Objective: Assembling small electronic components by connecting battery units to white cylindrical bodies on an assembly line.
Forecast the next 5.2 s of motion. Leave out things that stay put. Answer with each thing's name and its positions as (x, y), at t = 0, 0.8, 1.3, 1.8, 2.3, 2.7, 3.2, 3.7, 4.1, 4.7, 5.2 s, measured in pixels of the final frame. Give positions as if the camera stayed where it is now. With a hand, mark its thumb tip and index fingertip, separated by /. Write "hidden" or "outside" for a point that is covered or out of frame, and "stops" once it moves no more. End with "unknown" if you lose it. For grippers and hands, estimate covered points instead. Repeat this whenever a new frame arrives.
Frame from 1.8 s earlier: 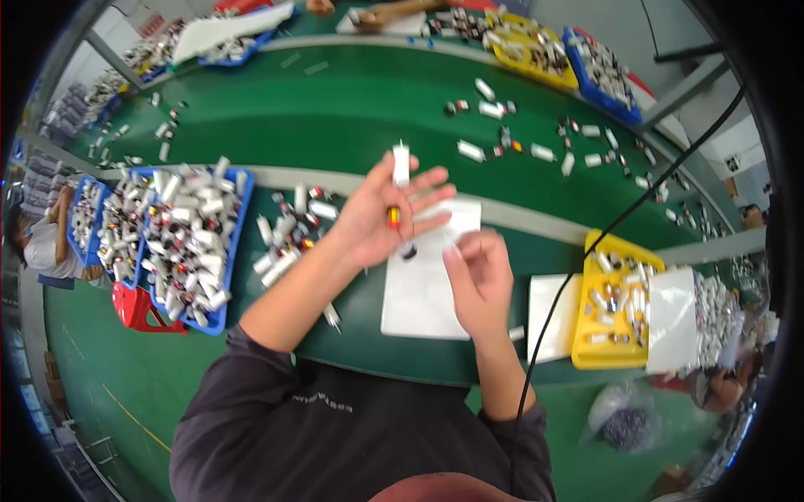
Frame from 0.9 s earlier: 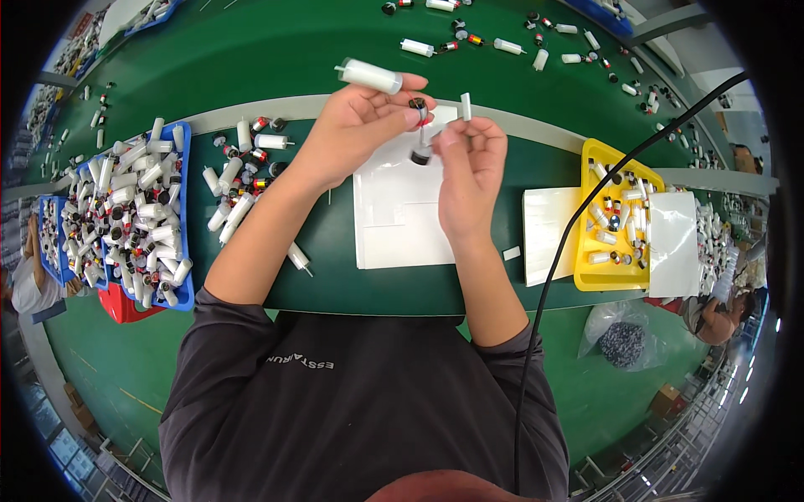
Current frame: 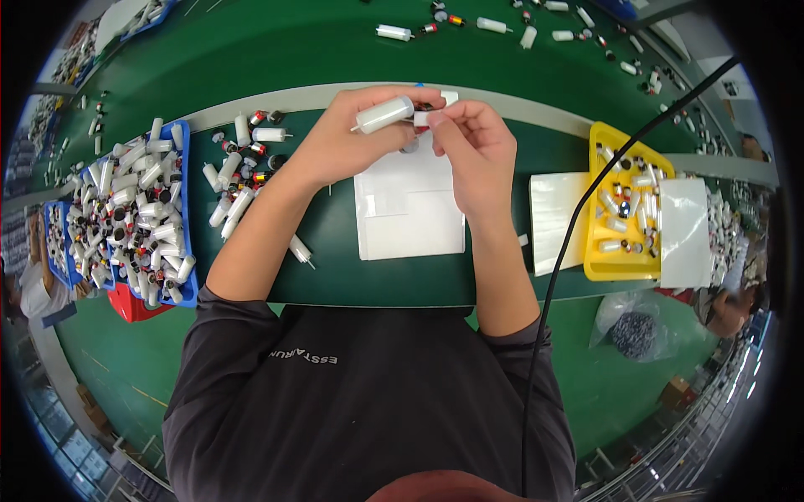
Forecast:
white cylinder with wired battery: (384, 114) (116, 243) hidden hidden hidden hidden hidden hidden hidden hidden hidden
white cylinder with wired battery: (394, 31) (394, 31) (394, 31) (346, 28) (353, 41) (353, 41) (365, 57) (390, 45) (401, 52) (412, 61) (418, 80)
small white adhesive pad: hidden hidden hidden hidden hidden (423, 213) (434, 63) (451, 77) (444, 99) (425, 116) hidden
left hand: (418, 132)/(438, 107) (124, 261)/(115, 257) (171, 119)/(145, 89) (346, 37)/(342, 21) (341, 29)/(383, 23) (339, 29)/(381, 25) (354, 51)/(398, 47) (420, 102)/(427, 73) (418, 105)/(434, 74) (413, 117)/(441, 86) (429, 128)/(450, 113)
right hand: (435, 120)/(443, 114) (452, 129)/(452, 121) (422, 212)/(414, 195) (427, 215)/(428, 203) (426, 212)/(422, 198) (429, 215)/(429, 201) (409, 122)/(439, 80) (424, 124)/(458, 93) (452, 119)/(457, 108) (441, 119)/(442, 115) (441, 124)/(443, 120)

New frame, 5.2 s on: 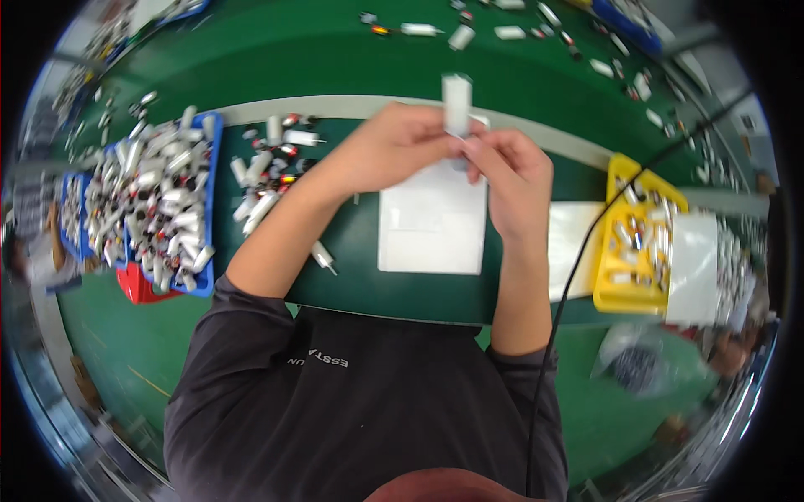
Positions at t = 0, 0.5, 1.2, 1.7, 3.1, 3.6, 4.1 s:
white cylinder with wired battery: (456, 103) (342, 231) hidden hidden hidden hidden hidden
white cylinder with wired battery: (418, 29) (418, 29) (399, 28) (387, 28) (447, 78) (446, 89) (432, 102)
small white adhesive pad: hidden hidden hidden (453, 225) (507, 109) (512, 111) (516, 113)
left hand: (462, 150)/(482, 138) (314, 215)/(317, 183) (125, 204)/(114, 178) (381, 34)/(375, 18) (465, 129)/(486, 102) (478, 135)/(499, 115) (461, 131)/(476, 117)
right hand: (473, 147)/(475, 144) (442, 168)/(456, 168) (448, 232)/(443, 213) (456, 232)/(461, 219) (466, 147)/(511, 125) (463, 150)/(514, 124) (488, 146)/(520, 125)

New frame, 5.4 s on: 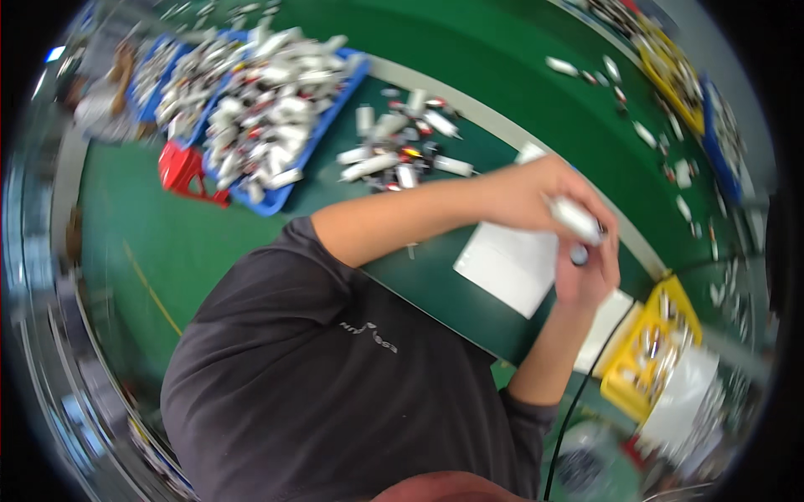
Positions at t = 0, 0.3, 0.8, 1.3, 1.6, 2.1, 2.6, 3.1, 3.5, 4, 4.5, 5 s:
white cylinder with wired battery: (575, 220) (256, 52) hidden hidden hidden hidden hidden hidden hidden hidden hidden hidden
white cylinder with wired battery: (562, 67) (562, 67) (562, 67) (545, 58) (591, 71) (592, 159) (588, 180) (595, 159) (616, 192) (613, 177) (617, 168) (617, 186)
small white adhesive pad: hidden hidden hidden hidden (540, 273) (537, 279) (571, 242) (608, 195) (623, 211) (618, 210) (610, 213) (584, 208)
left hand: (583, 241)/(609, 228) (235, 77)/(232, 59) (248, 68)/(243, 61) (532, 60)/(526, 44) (557, 41)/(563, 44) (592, 121)/(604, 146) (592, 155)/(601, 177) (576, 119)/(598, 145) (592, 203)/(596, 197) (584, 203)/(596, 196) (582, 198)/(600, 189) (578, 215)/(598, 205)
right hand: (609, 234)/(598, 217) (601, 250)/(601, 250) (532, 274)/(536, 256) (534, 278)/(543, 271) (535, 278)/(545, 270) (537, 284)/(546, 274) (543, 261)/(550, 256) (553, 209)/(604, 206) (576, 217)/(619, 220) (574, 219)/(615, 219) (605, 228)/(614, 224) (592, 217)/(594, 215)

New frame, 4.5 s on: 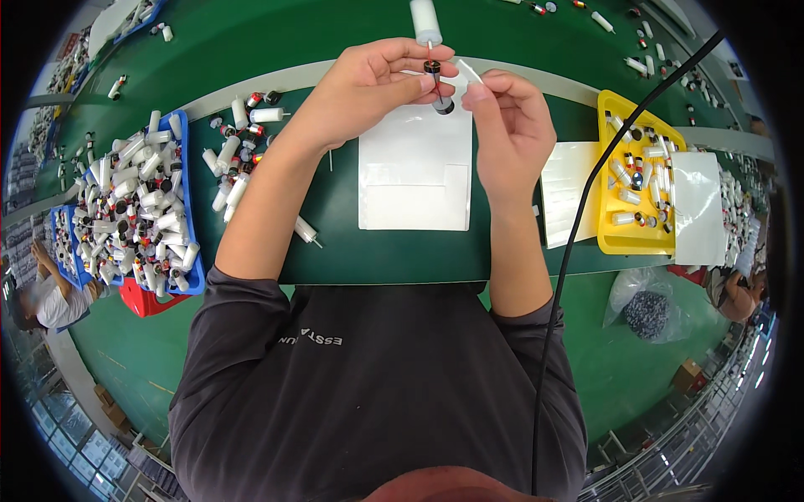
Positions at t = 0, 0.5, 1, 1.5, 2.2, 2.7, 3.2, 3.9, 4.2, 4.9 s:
white cylinder with wired battery: (426, 21) (444, 37) (445, 39) (439, 38) (93, 217) hidden hidden hidden hidden hidden
white cylinder with wired battery: (525, 0) (525, 0) (525, 0) (525, 0) (525, 0) (525, 0) outside (405, 28) (395, 38) (402, 36)
small white adhesive pad: (469, 72) (440, 87) (443, 90) (446, 86) hidden hidden hidden hidden hidden hidden
small white adhesive pad: hidden hidden hidden hidden hidden hidden (463, 184) (486, 50) (486, 46) (431, 91)
left hand: (429, 79)/(448, 56) (440, 98)/(458, 72) (440, 100)/(459, 79) (443, 94)/(458, 78) (125, 178)/(111, 168) (137, 117)/(130, 105) outside (415, 54)/(438, 35) (430, 82)/(441, 50) (422, 85)/(441, 59)
right hand: (475, 90)/(483, 80) (455, 89)/(458, 85) (457, 93)/(461, 88) (456, 94)/(462, 90) (466, 180)/(459, 160) (465, 191)/(457, 173) (464, 187)/(470, 169) (431, 98)/(484, 65) (432, 100)/(484, 61) (449, 94)/(451, 87)

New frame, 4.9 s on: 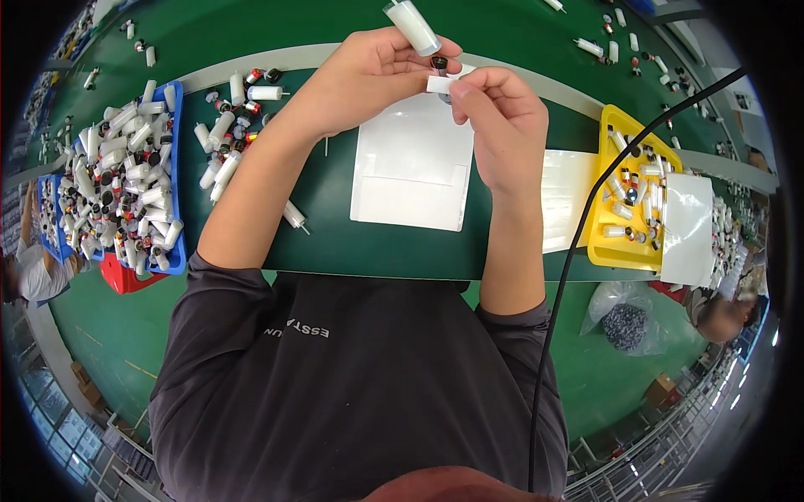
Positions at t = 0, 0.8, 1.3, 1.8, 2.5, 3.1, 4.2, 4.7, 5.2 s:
white cylinder with wired battery: (413, 26) (415, 46) (86, 177) hidden hidden hidden hidden hidden hidden
white cylinder with wired battery: outside outside outside outside outside (402, 14) (396, 53) (399, 79) (238, 110)
small white adhesive pad: hidden hidden hidden hidden (508, 97) (493, 43) (438, 81) hidden hidden
glossy white sheet of adhesive pads: (413, 152) (413, 152) (409, 141) (410, 136) (411, 151) stops
left hand: (431, 78)/(453, 53) (443, 95)/(464, 70) (86, 187)/(79, 174) (166, 38)/(161, 15) outside (430, 51)/(461, 39) (425, 79)/(452, 66) (436, 89)/(456, 68) (200, 144)/(188, 106)
right hand: (458, 89)/(460, 83) (468, 88)/(479, 84) (467, 189)/(461, 166) (464, 188)/(464, 169) (481, 136)/(513, 114) (447, 83)/(489, 56) (455, 81)/(455, 76) (460, 83)/(461, 73) (451, 119)/(453, 101)

